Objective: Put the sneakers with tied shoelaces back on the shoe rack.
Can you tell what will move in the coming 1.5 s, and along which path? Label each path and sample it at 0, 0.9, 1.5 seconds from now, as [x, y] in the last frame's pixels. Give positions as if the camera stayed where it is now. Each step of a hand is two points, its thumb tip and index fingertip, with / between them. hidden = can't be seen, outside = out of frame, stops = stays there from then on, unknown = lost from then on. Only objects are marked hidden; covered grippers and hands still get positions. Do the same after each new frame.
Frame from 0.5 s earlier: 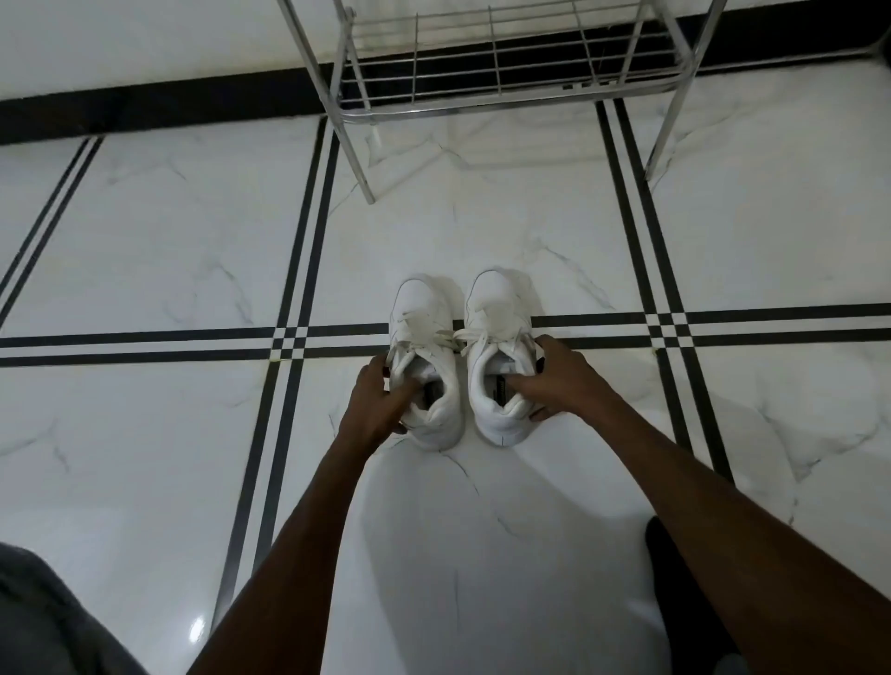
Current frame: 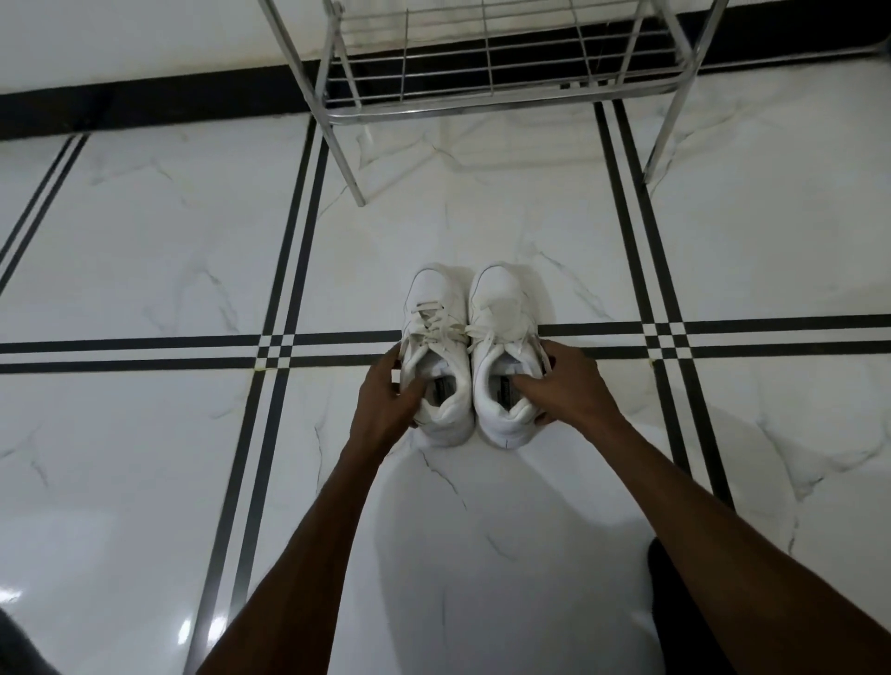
white sneaker: [437, 353] outside outside
white sneaker: [505, 353] outside outside
left hand: [428, 375]/[415, 347] outside outside
right hand: [513, 374]/[525, 371] outside outside

